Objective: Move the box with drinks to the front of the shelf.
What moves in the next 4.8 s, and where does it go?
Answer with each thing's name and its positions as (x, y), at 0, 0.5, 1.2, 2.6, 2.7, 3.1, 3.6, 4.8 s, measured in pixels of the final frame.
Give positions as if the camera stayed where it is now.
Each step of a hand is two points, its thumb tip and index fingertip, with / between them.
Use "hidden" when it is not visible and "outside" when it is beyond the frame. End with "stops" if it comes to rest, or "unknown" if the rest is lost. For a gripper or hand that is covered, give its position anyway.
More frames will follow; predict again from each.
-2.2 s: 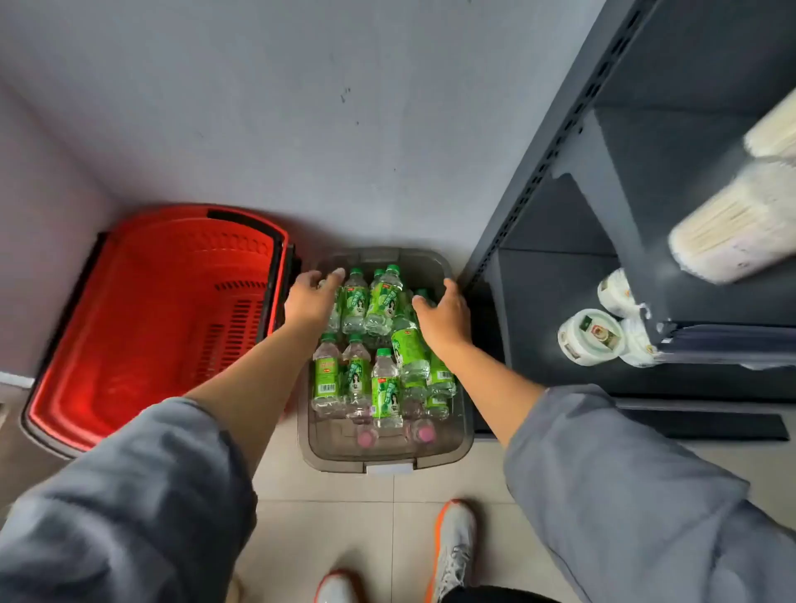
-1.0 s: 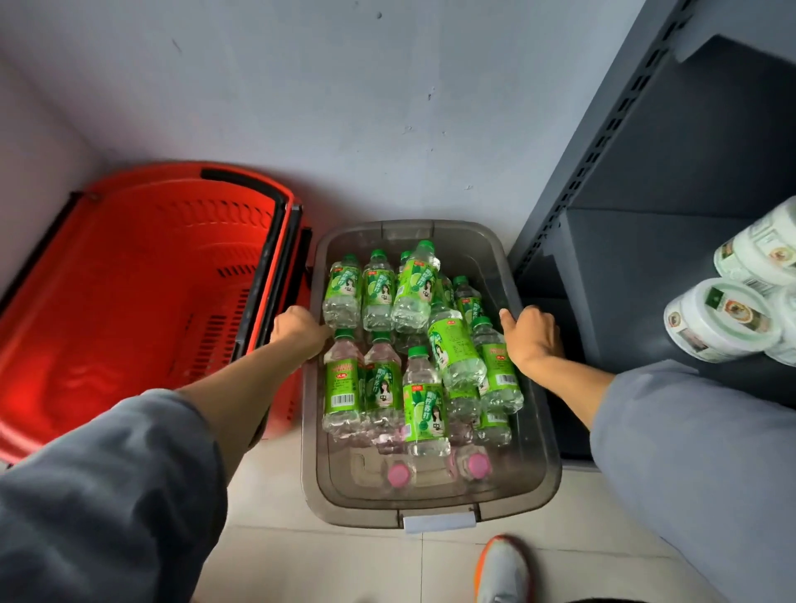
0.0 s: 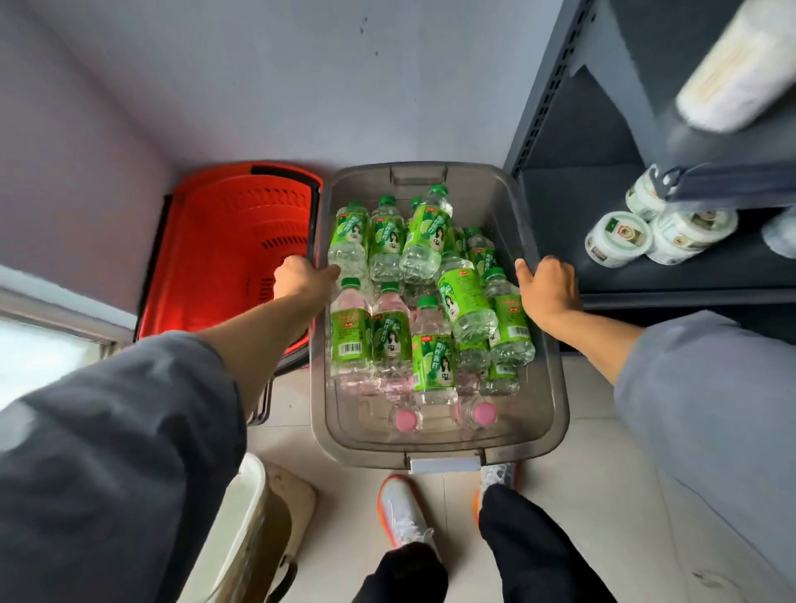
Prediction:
translucent gray plastic box: (434, 318) (474, 385) (626, 462) outside outside outside hidden hidden
left hand: (334, 267)/(314, 275) (353, 305)/(330, 314) (477, 332)/(450, 344) outside outside outside unknown
right hand: (522, 259)/(539, 277) (580, 311)/(594, 340) (763, 378)/(768, 411) unknown

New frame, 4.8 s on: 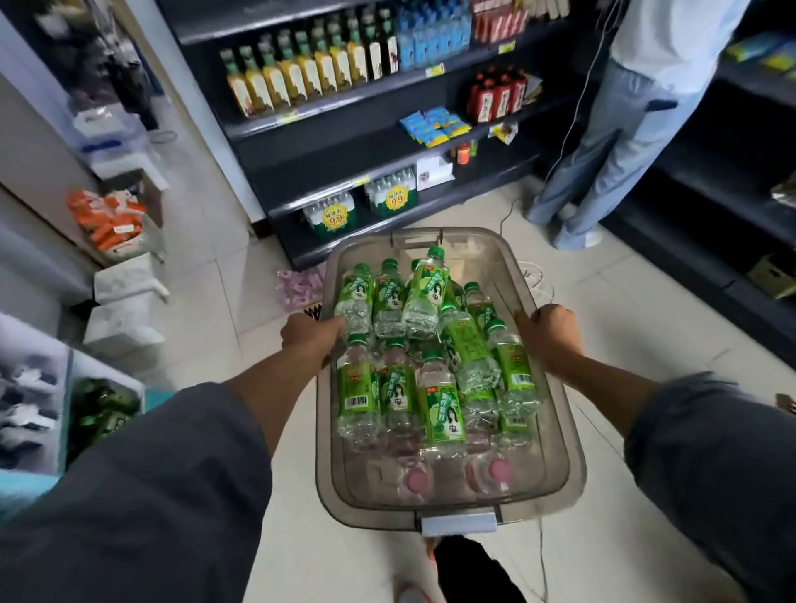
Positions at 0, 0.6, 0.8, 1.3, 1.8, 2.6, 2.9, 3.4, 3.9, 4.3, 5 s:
translucent gray plastic box: (444, 380) (449, 245) (439, 219) (430, 176) (440, 161) (435, 194) (434, 208) (429, 215) stops
left hand: (348, 320)/(329, 334) (371, 221)/(361, 232) (378, 198)/(364, 210) (377, 163)/(367, 175) (387, 159)/(385, 165) (394, 193)/(389, 200) (394, 207)/(391, 213) (392, 216)/(390, 223) (391, 215)/(389, 221) (390, 218)/(383, 225) (392, 150)/(388, 157)
right hand: (519, 314)/(538, 341) (506, 215)/(517, 232) (498, 196)/(508, 209) (481, 160)/(489, 170) (478, 151)/(485, 157) (464, 183)/(471, 190) (461, 194)/(468, 201) (454, 201)/(461, 210) (450, 201)/(457, 208) (449, 201)/(455, 209) (428, 151)/(432, 150)

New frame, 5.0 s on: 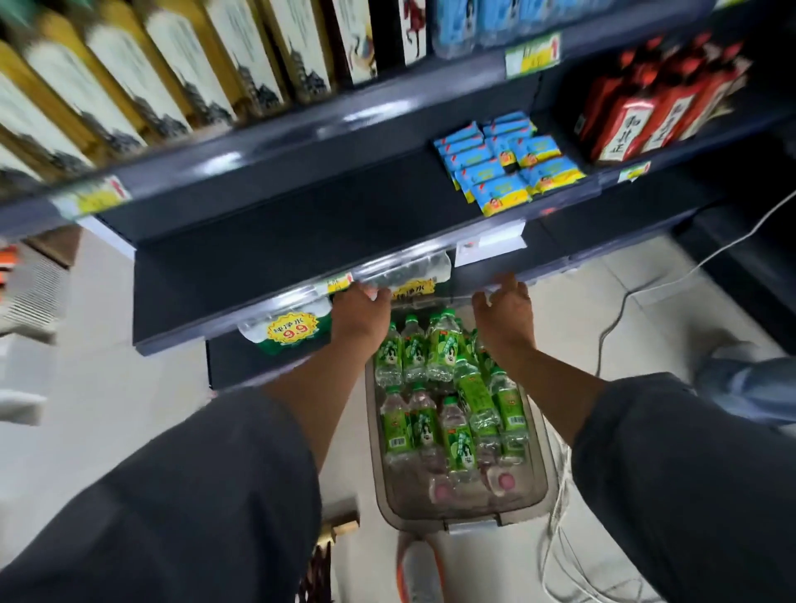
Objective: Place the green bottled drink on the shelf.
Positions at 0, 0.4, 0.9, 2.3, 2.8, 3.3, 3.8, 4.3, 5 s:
green-label drink bottle: (388, 357) (388, 357) (388, 357) (388, 357) (388, 357) (388, 357) (403, 348) (403, 346) (397, 341)
left hand: (383, 286)/(374, 293) (374, 181)/(372, 207) (352, 41)/(328, 61) (392, 161)/(380, 159) (398, 275)/(388, 263) (406, 342)/(399, 324) (398, 344)/(386, 332) (397, 350)/(392, 339) (411, 357)/(408, 308)
right hand: (479, 293)/(492, 284) (445, 170)/(461, 163) (503, 69)/(520, 80) (434, 197)/(463, 189) (420, 291)/(449, 275) (426, 335)/(458, 324) (425, 335)/(452, 321) (423, 338)/(448, 322) (428, 343)/(452, 323)

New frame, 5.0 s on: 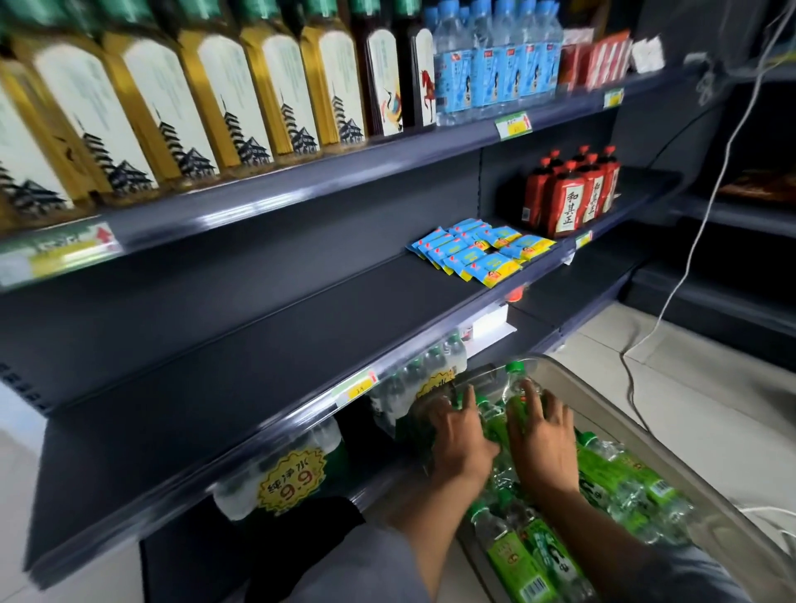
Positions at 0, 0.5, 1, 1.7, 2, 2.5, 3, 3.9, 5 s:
green-label drink bottle: (466, 429) (385, 379) (141, 399) (29, 413) (42, 394) (48, 376) stops
green-label drink bottle: (520, 408) (471, 371) (267, 363) (82, 417) (53, 421) (60, 419) (36, 411) (32, 397) (50, 401)
left hand: (493, 444)/(467, 380) (412, 376)/(391, 311) (180, 388)/(150, 368) (61, 395)/outside (58, 384)/(12, 369) (77, 364)/(18, 359) (18, 385)/outside (11, 435)/(6, 416) (193, 406)/(176, 379)
right hand: (510, 415)/(529, 379) (459, 383)/(485, 339) (272, 375)/(286, 323) (79, 431)/(107, 388) (39, 438)/(80, 390) (60, 447)/(86, 401) (36, 438)/(64, 395) (35, 421)/(60, 376) (236, 382)/(261, 331)

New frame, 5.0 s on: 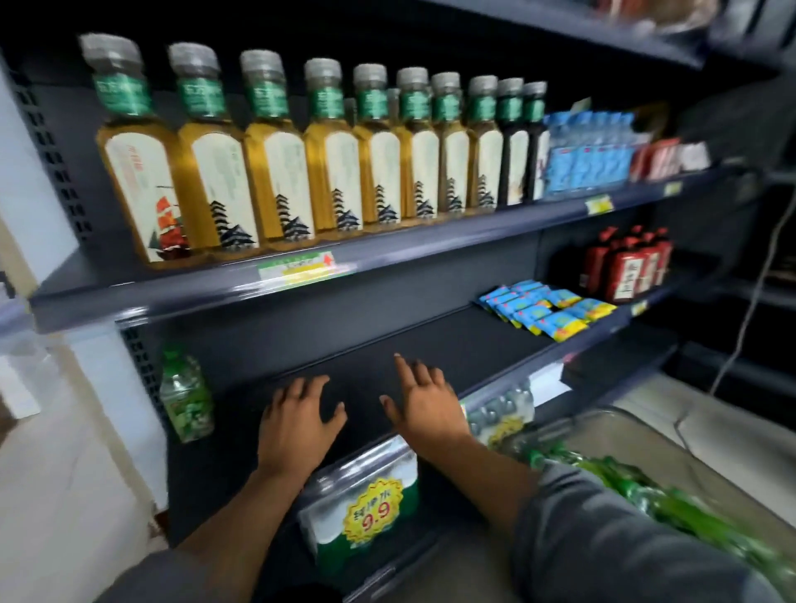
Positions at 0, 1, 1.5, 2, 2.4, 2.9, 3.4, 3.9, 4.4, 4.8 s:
green-label drink bottle: hidden (589, 491) (589, 491) (596, 492) (606, 481) (535, 418) (374, 399) (219, 425) (179, 432) (196, 424)
green-label drink bottle: hidden (701, 534) (707, 532) (691, 502) (665, 460) (609, 433) (478, 413) (313, 421) (228, 439) (221, 436)
left hand: (341, 414)/(325, 389) (604, 482)/(588, 459) (606, 497)/(579, 467) (605, 490)/(589, 473) (606, 465)/(600, 453) (547, 416)/(534, 404) (392, 404)/(360, 373) (246, 419)/(196, 401) (210, 421)/(159, 409) (216, 415)/(185, 398)
right hand: (384, 395)/(402, 353) (662, 510)/(664, 469) (670, 517)/(680, 481) (667, 498)/(683, 465) (640, 461)/(665, 428) (584, 435)/(612, 403) (463, 419)/(487, 385) (307, 422)/(333, 398) (224, 441)/(255, 410) (216, 446)/(253, 413)

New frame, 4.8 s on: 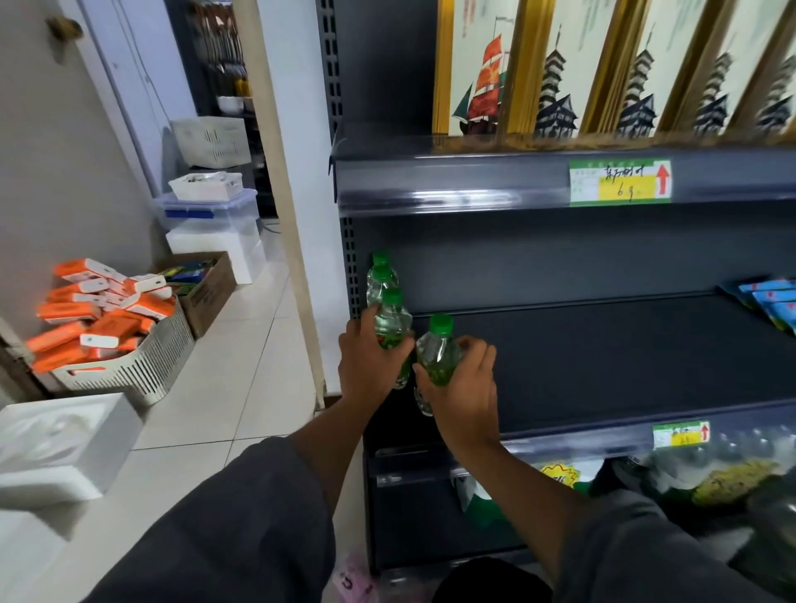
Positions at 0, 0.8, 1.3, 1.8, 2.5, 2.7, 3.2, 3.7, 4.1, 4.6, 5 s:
green-label drink bottle: (437, 363) (433, 367) (402, 363) (391, 354) (390, 353) (392, 353) (383, 351) (383, 351) (383, 351) (383, 351) hidden
left hand: (414, 336)/(385, 309) (402, 309)/(388, 329) (374, 300)/(373, 316) (349, 318)/(370, 325) (358, 317)/(381, 328) (357, 317)/(379, 328) (370, 318)/(355, 312) (460, 372)/(458, 345) (695, 475)/(673, 443) outside outside
right hand: (414, 368)/(455, 347) (414, 393)/(453, 345) (381, 387)/(421, 351) (371, 380)/(407, 352) (370, 382)/(408, 353) (372, 382)/(411, 355) (393, 393)/(435, 345) (522, 398)/(552, 343) outside outside outside

